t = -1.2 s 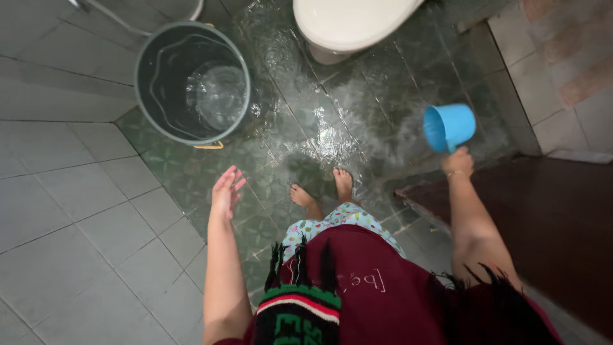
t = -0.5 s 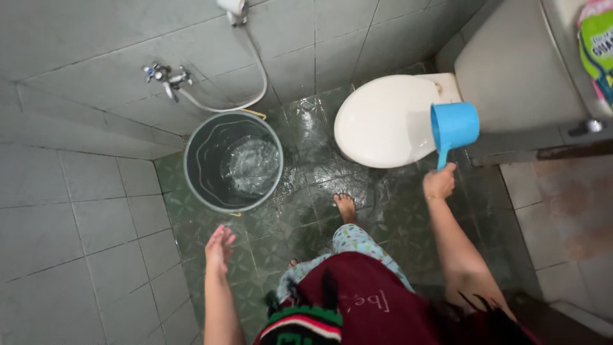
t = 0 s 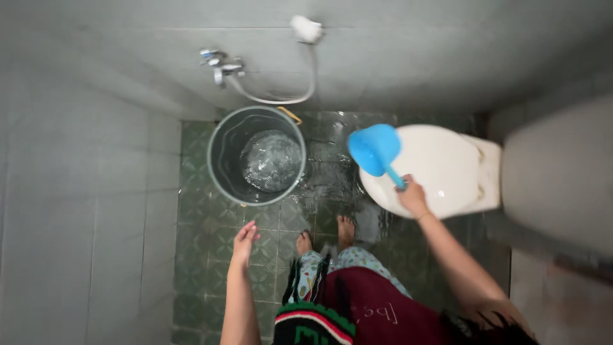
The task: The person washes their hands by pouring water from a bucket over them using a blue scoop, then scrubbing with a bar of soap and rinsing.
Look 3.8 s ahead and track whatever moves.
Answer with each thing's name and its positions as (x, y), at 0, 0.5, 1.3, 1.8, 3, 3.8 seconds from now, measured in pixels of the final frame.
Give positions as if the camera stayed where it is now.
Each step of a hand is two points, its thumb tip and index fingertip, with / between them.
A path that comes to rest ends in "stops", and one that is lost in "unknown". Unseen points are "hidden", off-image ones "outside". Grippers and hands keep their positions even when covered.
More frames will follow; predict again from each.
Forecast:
blue plastic water scoop: (374, 150) (251, 91) (284, 184) (269, 187) stops
chrome tap knob with blue cap: (210, 57) (208, 77) (206, 108) (191, 119) (196, 120) (224, 83)
left hand: (256, 223)/(256, 217) (229, 259)/(230, 252) (215, 122)/(206, 108) (203, 132)/(195, 120) (206, 119)/(208, 121) (270, 207)/(268, 199)
right hand: (394, 187)/(401, 178) (267, 137)/(261, 124) (277, 191)/(272, 180) (277, 189)/(276, 177) (299, 165)/(298, 159) (324, 212)/(329, 200)

